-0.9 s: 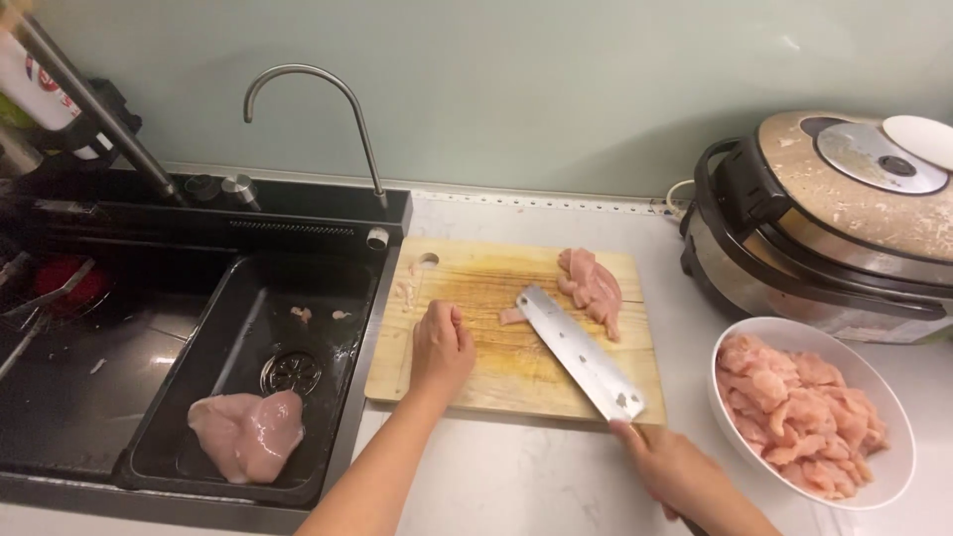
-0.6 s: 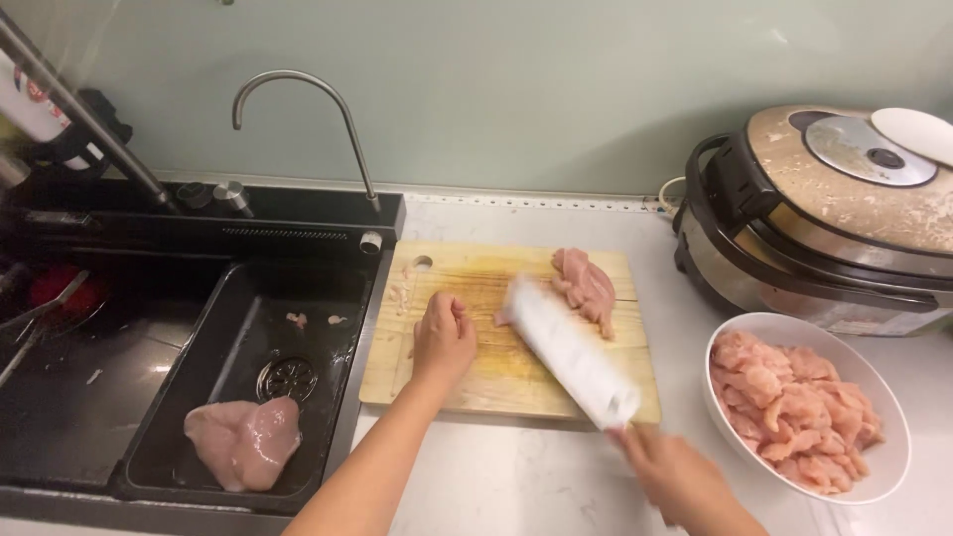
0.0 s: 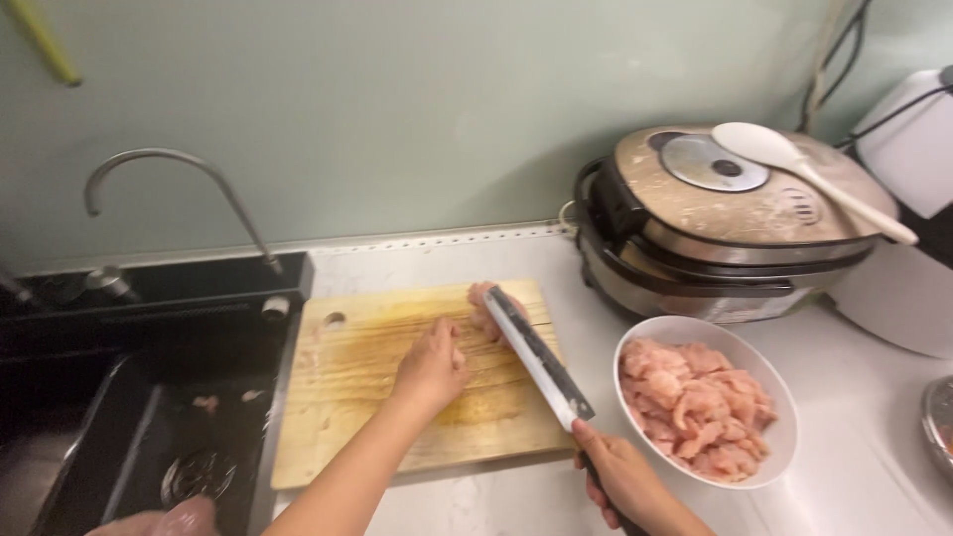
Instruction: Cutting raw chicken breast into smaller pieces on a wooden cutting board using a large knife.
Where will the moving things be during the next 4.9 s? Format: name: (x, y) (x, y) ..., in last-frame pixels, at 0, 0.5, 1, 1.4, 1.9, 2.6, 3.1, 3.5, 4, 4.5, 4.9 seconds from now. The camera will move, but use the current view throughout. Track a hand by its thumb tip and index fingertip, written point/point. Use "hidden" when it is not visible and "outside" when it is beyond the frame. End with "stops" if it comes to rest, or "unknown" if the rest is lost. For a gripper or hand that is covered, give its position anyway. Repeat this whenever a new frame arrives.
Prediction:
large steel cleaver knife: (542, 362) (568, 362) (568, 357) (563, 353) (550, 358) (492, 403) (499, 394) (533, 368) (520, 387) (499, 402) (516, 408)
small raw chicken slice: hidden hidden hidden hidden (432, 354) hidden hidden (443, 358) (443, 358) (451, 363) (458, 366)
left hand: (464, 357)/(460, 330) (521, 317)/(520, 296) (500, 336)/(495, 310) (506, 325)/(506, 297) (439, 362)/(429, 325) (396, 382)/(388, 360) (393, 384)/(391, 362) (396, 384)/(392, 363) (394, 386)/(392, 363) (392, 387)/(391, 368) (406, 365)/(404, 348)
right hand: (582, 422)/(581, 469) (602, 429)/(595, 476) (603, 422)/(598, 470) (599, 416)/(594, 466) (591, 428)/(592, 469) (535, 451)/(552, 467) (550, 462)/(570, 491) (578, 467)/(593, 491) (561, 466)/(581, 493) (545, 452)/(567, 482) (562, 459)/(585, 497)

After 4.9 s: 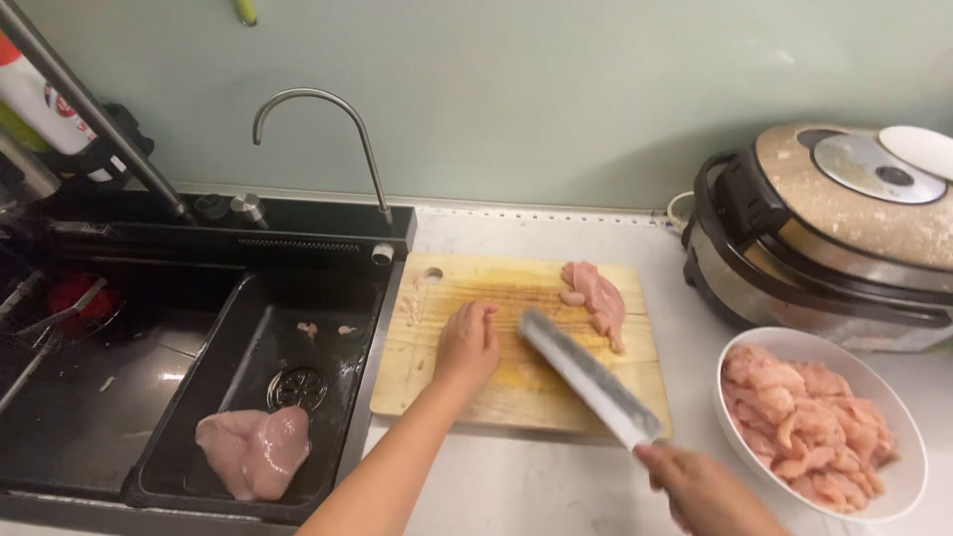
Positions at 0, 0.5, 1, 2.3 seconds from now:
large steel cleaver knife: (596, 383) (625, 332) (630, 338) (609, 324)
left hand: (492, 323)/(491, 307) (555, 342)/(552, 317) (717, 314)/(705, 292) (489, 336)/(482, 317)
right hand: (639, 439)/(657, 481) (661, 405)/(654, 448) (663, 418)/(650, 459) (628, 415)/(646, 443)

